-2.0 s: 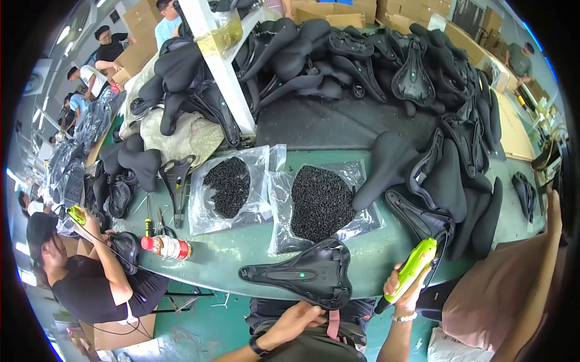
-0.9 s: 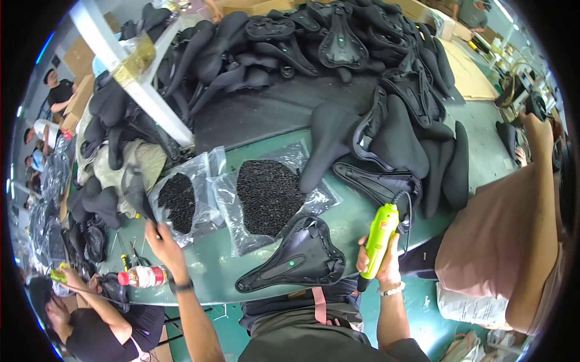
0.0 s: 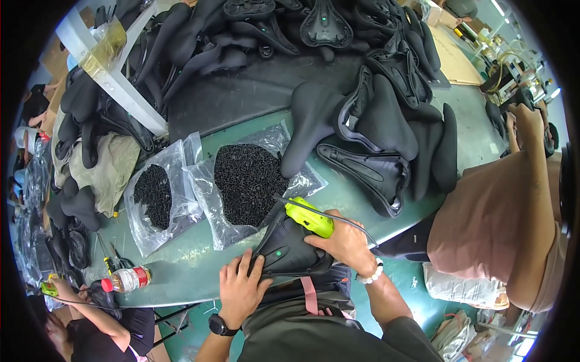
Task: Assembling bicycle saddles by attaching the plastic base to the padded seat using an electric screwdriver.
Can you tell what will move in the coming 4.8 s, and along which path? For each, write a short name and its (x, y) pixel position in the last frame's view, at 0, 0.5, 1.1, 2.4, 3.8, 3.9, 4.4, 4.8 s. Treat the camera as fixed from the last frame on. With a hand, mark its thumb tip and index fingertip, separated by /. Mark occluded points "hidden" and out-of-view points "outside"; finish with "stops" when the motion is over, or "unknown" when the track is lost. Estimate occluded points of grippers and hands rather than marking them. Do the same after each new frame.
lime green electric screwdriver: (310, 218) (369, 216) (340, 280) (382, 310) (433, 267) (432, 261) (405, 249) (382, 237)
black padded saddle with green dot: (286, 248) (292, 249) (300, 236) (281, 259) (299, 243) (302, 241) (297, 242) (293, 241)
black plastic saddle base frame: (282, 237) (289, 243) (307, 226) (278, 255) (298, 236) (301, 234) (295, 235) (291, 235)
left hand: (267, 280)/(259, 258) (247, 284)/(243, 272) (294, 263)/(292, 247) (233, 186)/(226, 184) (329, 262)/(328, 251) (327, 270)/(326, 249) (323, 276)/(322, 245) (326, 275)/(322, 246)
right hand: (308, 242)/(327, 217) (364, 241)/(354, 213) (361, 320)/(308, 256) (367, 319)/(334, 289) (459, 308)/(425, 238) (459, 302)/(422, 236) (416, 303)/(376, 216) (358, 262)/(338, 219)

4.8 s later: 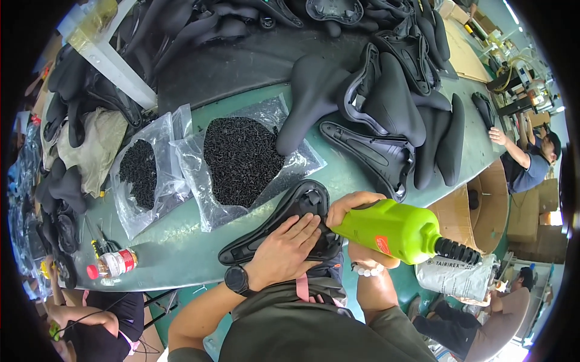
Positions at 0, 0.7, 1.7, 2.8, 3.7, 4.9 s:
lime green electric screwdriver: (388, 231) (353, 235) (367, 306) (316, 293) (341, 279) (323, 249)
black padded saddle with green dot: (288, 228) (272, 237) (272, 237) (275, 226) (275, 232) (262, 244)
black plastic saddle base frame: (286, 221) (267, 233) (267, 233) (272, 221) (276, 225) (259, 240)
left hand: (320, 263)/(317, 231) (225, 165)/(215, 159) (261, 226)/(266, 224) (272, 239)/(267, 235) (279, 247)/(276, 241) (229, 166)/(221, 158)
right hand: (361, 257)/(339, 206) (314, 264)/(323, 199) (368, 345)/(363, 254) (308, 320)/(288, 249) (342, 319)/(310, 235) (280, 278)/(301, 205)

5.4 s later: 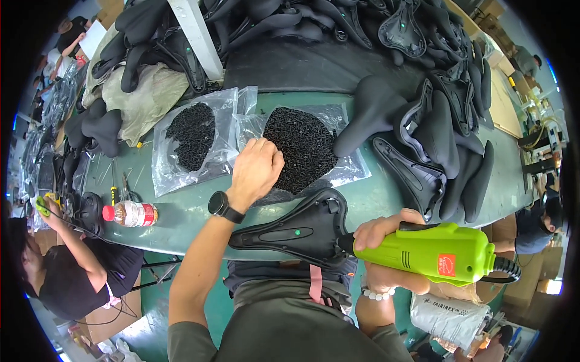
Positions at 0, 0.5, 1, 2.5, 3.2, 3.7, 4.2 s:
lime green electric screwdriver: (426, 252) (431, 259) (421, 242) (428, 232) (407, 182) (426, 231) (431, 269)
left hand: (279, 157)/(275, 157) (330, 232)/(331, 222) (290, 150)/(284, 136) (313, 193)/(307, 173) (332, 237)/(332, 230) (338, 233)/(336, 226) (336, 247)/(329, 238)
right hand: (426, 302)/(405, 205) (426, 306)/(419, 216) (419, 287)/(400, 195) (431, 284)/(404, 183) (413, 218)/(372, 158) (431, 273)/(394, 193) (432, 307)/(409, 230)

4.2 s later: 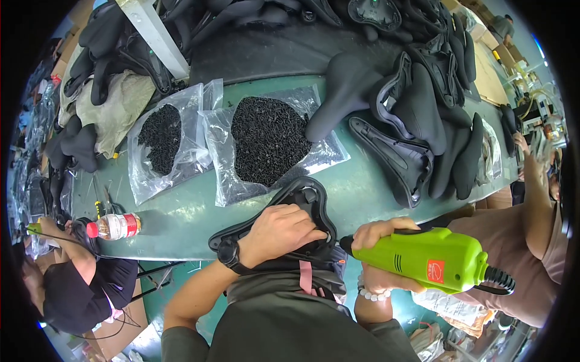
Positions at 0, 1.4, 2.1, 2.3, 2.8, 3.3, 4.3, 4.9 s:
lime green electric screwdriver: (420, 257) (408, 273) (411, 277) (410, 284) (396, 279) (367, 296) (427, 240) (419, 256)
left hand: (318, 237)/(310, 229) (314, 258)/(316, 231) (312, 262)/(314, 246) (311, 259)/(310, 251) (309, 266)/(307, 235) (304, 264)/(306, 237) (278, 139)/(269, 128) (279, 181)/(277, 186)
right hand: (425, 298)/(393, 215) (409, 310)/(381, 238) (423, 322)/(376, 242) (420, 328)/(374, 249) (403, 324)/(357, 248) (331, 285)/(325, 265) (436, 265)/(403, 220) (433, 285)/(398, 217)

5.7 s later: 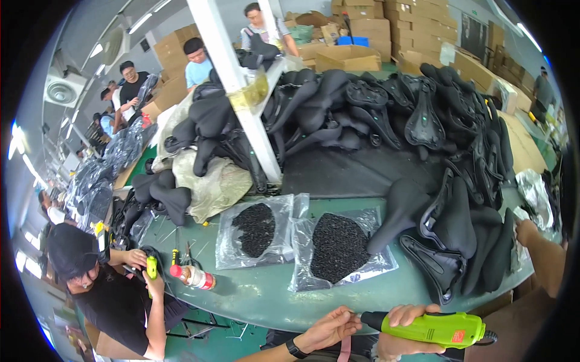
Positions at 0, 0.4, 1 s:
lime green electric screwdriver: (431, 329) (437, 305) (427, 300)
left hand: (344, 314)/(352, 313) (336, 226)/(329, 210) (307, 159)/(288, 142)
right hand: (443, 350)/(436, 302) (455, 311)/(427, 298) (441, 307)/(407, 305)

